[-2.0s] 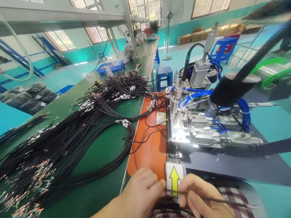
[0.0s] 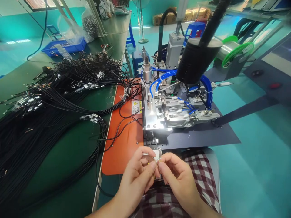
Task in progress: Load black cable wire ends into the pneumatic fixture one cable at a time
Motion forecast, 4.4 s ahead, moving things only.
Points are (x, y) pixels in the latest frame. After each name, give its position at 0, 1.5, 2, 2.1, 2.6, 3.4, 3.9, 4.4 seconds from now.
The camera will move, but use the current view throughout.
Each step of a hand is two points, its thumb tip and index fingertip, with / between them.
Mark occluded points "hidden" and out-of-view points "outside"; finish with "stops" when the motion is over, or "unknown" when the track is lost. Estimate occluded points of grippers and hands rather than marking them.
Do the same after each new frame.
black cable with colored wire ends: (156, 161) (154, 158) (156, 162) (156, 161) (152, 151) stops
left hand: (157, 160)/(154, 158) (154, 153)/(152, 159) (156, 157)/(153, 162) (156, 157)/(153, 162) (154, 148)/(151, 155) stops
right hand: (158, 162)/(159, 170) (156, 159)/(157, 162) (157, 160)/(159, 164) (158, 157)/(158, 162) (158, 149)/(156, 152) (156, 149)/(155, 153) (154, 152)/(153, 151) (158, 146)/(158, 152)

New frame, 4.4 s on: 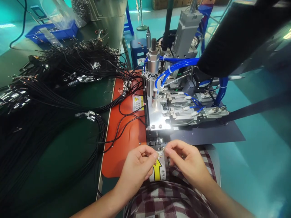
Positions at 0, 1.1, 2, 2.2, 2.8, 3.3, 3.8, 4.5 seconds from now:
black cable with colored wire ends: (158, 154) (160, 155) (160, 140) stops
left hand: (160, 151)/(156, 158) (163, 154)/(158, 160) (153, 147)/(159, 141) stops
right hand: (164, 149)/(164, 155) (164, 154)/(166, 162) (165, 138)/(167, 143) (165, 138)/(166, 143) (166, 139)/(167, 143) stops

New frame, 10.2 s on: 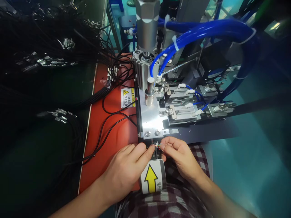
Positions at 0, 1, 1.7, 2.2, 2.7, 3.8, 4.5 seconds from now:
right hand: (159, 144)/(161, 149) (162, 144)/(162, 147) (167, 147)/(164, 148) (166, 148)/(165, 151) (165, 146)/(164, 150) stops

